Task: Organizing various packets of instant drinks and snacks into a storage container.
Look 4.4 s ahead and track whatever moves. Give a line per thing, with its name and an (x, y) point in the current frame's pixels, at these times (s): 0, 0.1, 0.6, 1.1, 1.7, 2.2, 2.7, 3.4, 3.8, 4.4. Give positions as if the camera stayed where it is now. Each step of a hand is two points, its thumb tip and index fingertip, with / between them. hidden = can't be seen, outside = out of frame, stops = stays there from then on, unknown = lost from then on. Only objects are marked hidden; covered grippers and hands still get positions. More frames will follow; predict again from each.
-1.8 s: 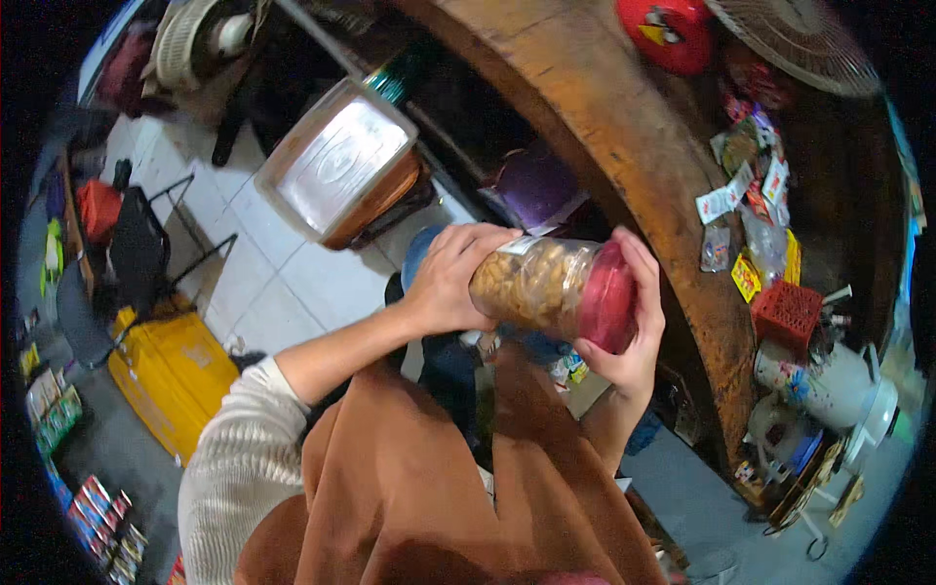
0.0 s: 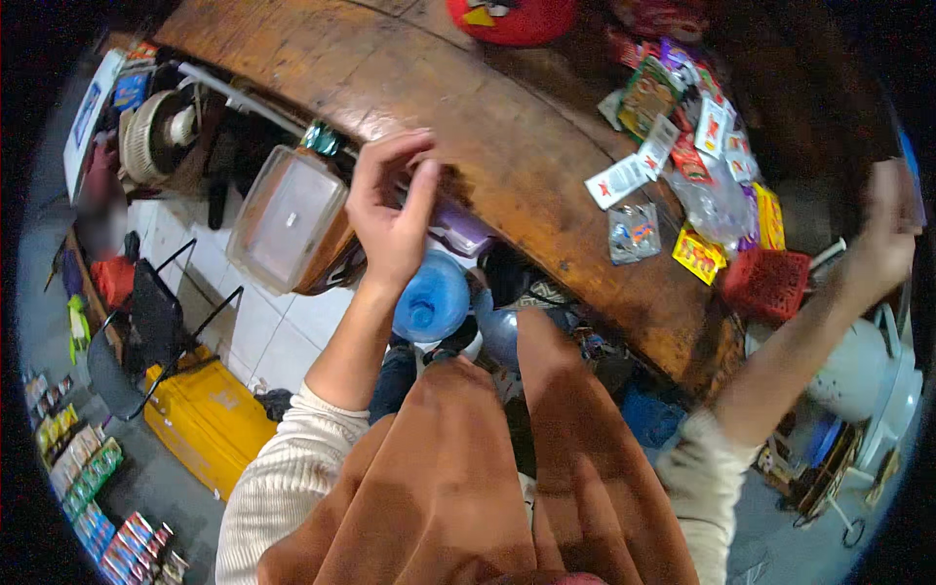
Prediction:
green and orange sachet: (646, 98) (646, 98) (646, 98) (649, 74) (573, 56) (488, 98) stops
bunch of white and red sachets: (721, 135) (721, 135) (721, 135) (706, 119) (741, 165) (658, 174) (623, 149) (669, 135) (646, 153) (313, 248)
strip of two white sachets: (635, 165) (635, 165) (635, 165) (635, 165) (635, 165) (635, 165) (635, 165) (638, 160) (613, 175) hidden
white and red sachet: hidden (599, 113) (599, 113) (599, 113) (599, 113) (567, 122) hidden hidden (617, 111) (261, 240)
left hand: (431, 162)/(422, 139) (361, 182)/(353, 167) (606, 173)/(611, 139) (648, 94)/(615, 58) (552, 59)/(538, 43) (567, 73)/(574, 28) (571, 119)/(551, 92) (636, 100)/(602, 102) (621, 117)/(596, 115) (272, 243)/(276, 236)

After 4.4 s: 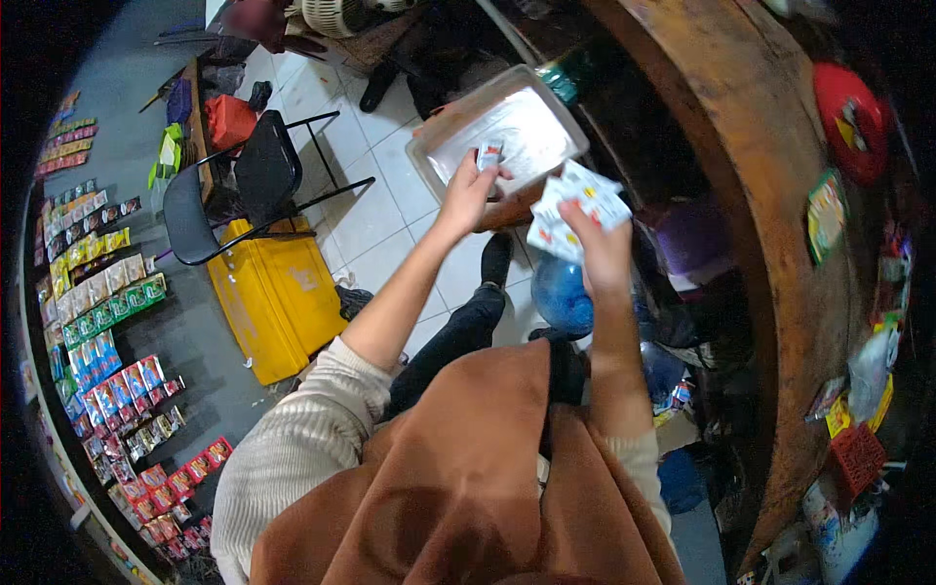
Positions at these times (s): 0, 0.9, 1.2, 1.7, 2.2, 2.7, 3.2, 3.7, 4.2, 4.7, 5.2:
bunch of white and red sachets: (576, 211) (490, 204) (489, 205) (500, 197) stops
white and red sachet: (488, 155) (485, 184) hidden hidden hidden hidden hidden hidden hidden hidden hidden
small bunch of white sachets: (892, 351) (892, 351) (892, 351) (892, 351) (893, 367) (886, 317) (890, 286) (868, 288) (895, 330) (881, 328) (898, 333)
left hand: (494, 164)/(497, 157) (483, 184)/(483, 182) (488, 183)/(486, 179) (590, 199)/(585, 190) (902, 365)/(909, 354) (882, 309)/(884, 289) (909, 316)/(898, 300) (886, 324)/(882, 306) (895, 366)/(888, 341) (862, 345)/(870, 316) (910, 359)/(907, 338)
right hand: (562, 203)/(565, 189) (493, 189)/(491, 173) (490, 189)/(495, 175) (792, 376)/(809, 366) (846, 396)/(862, 390) (838, 392)/(846, 404) (898, 327)/(899, 320) (898, 340)/(904, 331) (878, 339)/(894, 321) (880, 336)/(885, 339) (873, 365)/(871, 360)

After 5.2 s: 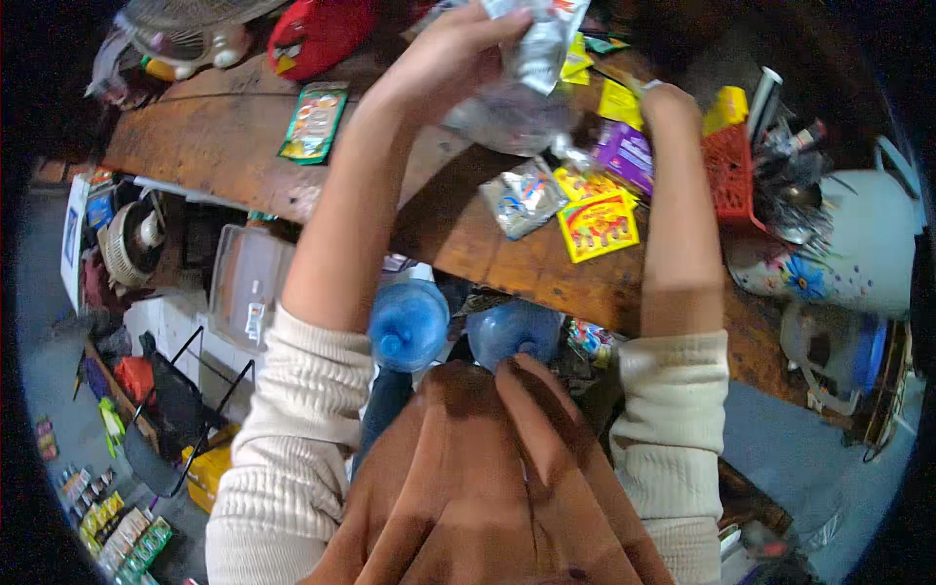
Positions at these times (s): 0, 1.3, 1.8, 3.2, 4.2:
small bunch of white sachets: (541, 35) (236, 315) (263, 326) hidden hidden
white and red sachet: hidden (275, 275) (286, 323) hidden hidden
small yellow cardboard box: (725, 108) (725, 108) (725, 108) (725, 108) (433, 162)
left hand: (540, 16)/(551, 19) (239, 325)/(228, 315) (265, 325)/(265, 318) (597, 157)/(623, 129) (490, 203)/(405, 102)
right hand: (645, 96)/(647, 97) (254, 297)/(260, 285) (274, 313)/(272, 315) (638, 165)/(635, 145) (445, 204)/(460, 170)

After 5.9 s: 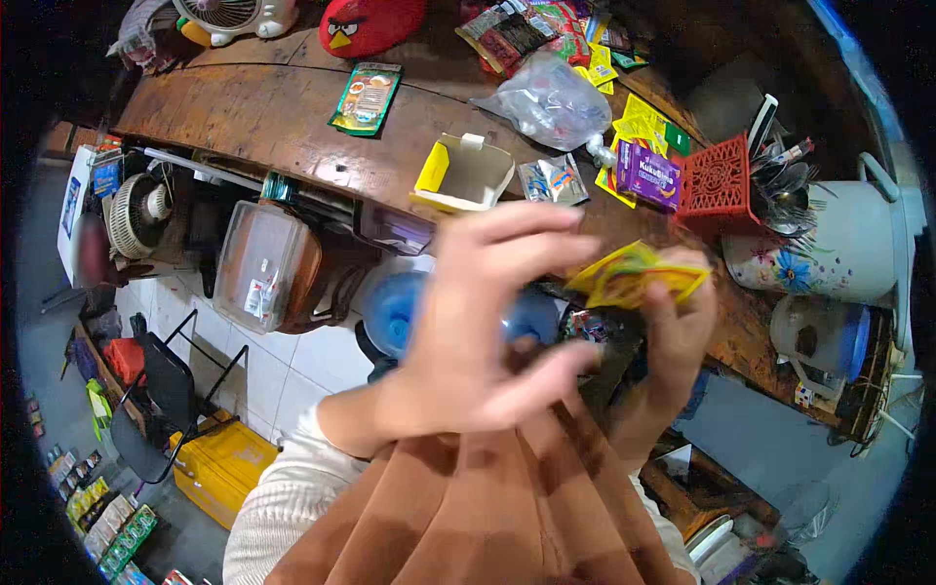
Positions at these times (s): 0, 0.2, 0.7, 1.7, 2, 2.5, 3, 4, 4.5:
stack of yellow sachets: (638, 278) (610, 271) (546, 270) (620, 160) (606, 192) (576, 218) (584, 232) (554, 265) (517, 285)
bunch of yellow sachets: (639, 126) (639, 126) (639, 126) (677, 94) (654, 153) (646, 104) (605, 66) (604, 269) (581, 288)
purple KukuBima sachet: (646, 174) (646, 174) (634, 218) (654, 257) stops
left hand: (578, 340)/(578, 244) (613, 288)/(575, 208) (577, 260)/(568, 209) (619, 187)/(618, 147) (599, 193)/(597, 143) (588, 198)/(569, 165) (598, 208)/(587, 181) (542, 226)/(567, 204) (542, 251)/(547, 219)
right hand: (654, 267)/(657, 253) (654, 285)/(631, 255) (617, 219)/(641, 184) (673, 92)/(689, 97) (641, 144)/(655, 158) (650, 113)/(666, 118) (599, 63)/(611, 72) (607, 260)/(609, 240) (614, 265)/(628, 229)

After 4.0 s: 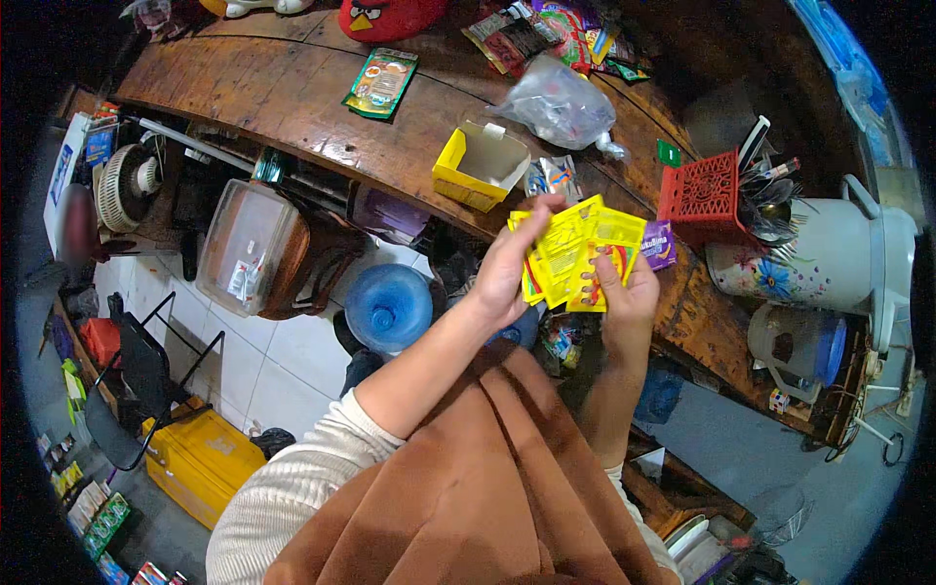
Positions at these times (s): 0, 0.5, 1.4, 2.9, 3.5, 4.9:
small yellow cardboard box: (480, 165) (480, 165) (480, 165) (482, 191) (496, 196) (444, 153)
stack of yellow sachets: (553, 256) (518, 272) (589, 242) (532, 140) (557, 143) (444, 155)
bunch of yellow sachets: (607, 257) (581, 277) (595, 252) (519, 142) (538, 137) hidden
left hand: (541, 219)/(566, 200) (542, 241)/(546, 213) (585, 242)/(587, 219) (467, 172)/(437, 151) (469, 171)/(458, 153) (446, 99)/(456, 80)
right hand: (601, 255)/(603, 237) (609, 259)/(623, 227) (585, 249)/(611, 225) (536, 149)/(577, 135) (565, 150)/(598, 143) (523, 129)/(538, 105)

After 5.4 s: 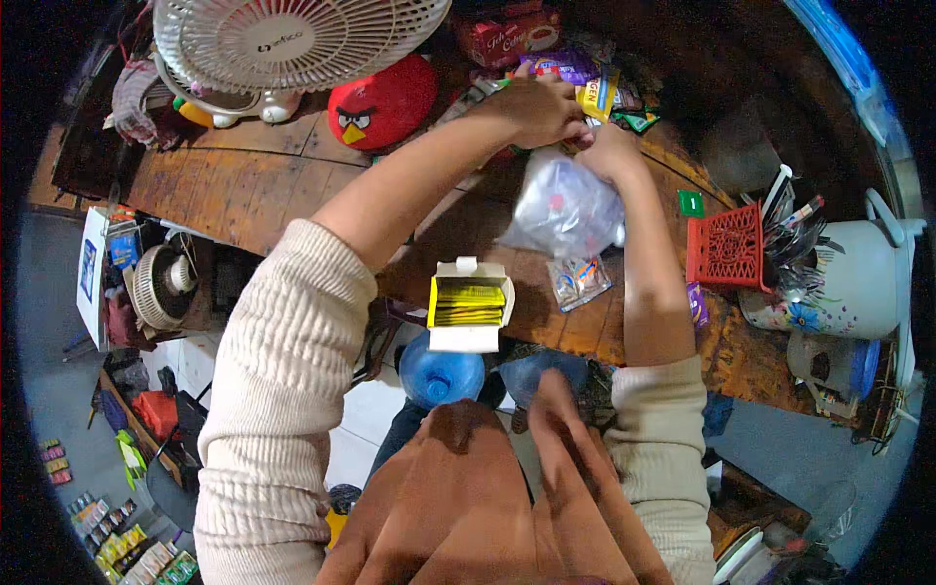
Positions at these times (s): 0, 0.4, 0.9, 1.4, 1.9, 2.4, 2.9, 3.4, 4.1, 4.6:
single yellow sachet: hidden (622, 109) (481, 98) (474, 118) (483, 134) (477, 134) (360, 192) (369, 319) (471, 264) hidden
purple KukuBima sachet: hidden hidden hidden hidden (659, 238) (659, 238) (658, 257) (666, 259) (717, 355) (684, 378)
purple drink sachet: (560, 66) (563, 72) (564, 112) (626, 198) stops
yellow Energen sachet: (597, 97) (597, 97) (597, 97) (588, 130) (611, 151) stops
gold and black sachet: hidden hidden hidden (618, 88) (621, 88) (719, 115) (651, 159) stops
left hand: (584, 129)/(576, 111) (580, 110)/(572, 92) (504, 80)/(513, 51) (487, 90)/(498, 69) (493, 106)/(506, 86) (486, 105)/(504, 97) (350, 163)/(384, 116) (378, 303)/(388, 267) (465, 266)/(461, 241) (422, 362)/(417, 357)
right hand: (582, 154)/(589, 144) (632, 104)/(635, 101) (583, 130)/(573, 95) (602, 151)/(597, 106) (641, 103)/(641, 94) (728, 135)/(733, 120) (682, 252)/(688, 220) (672, 261)/(688, 231) (703, 313)/(716, 314) (677, 358)/(689, 331)

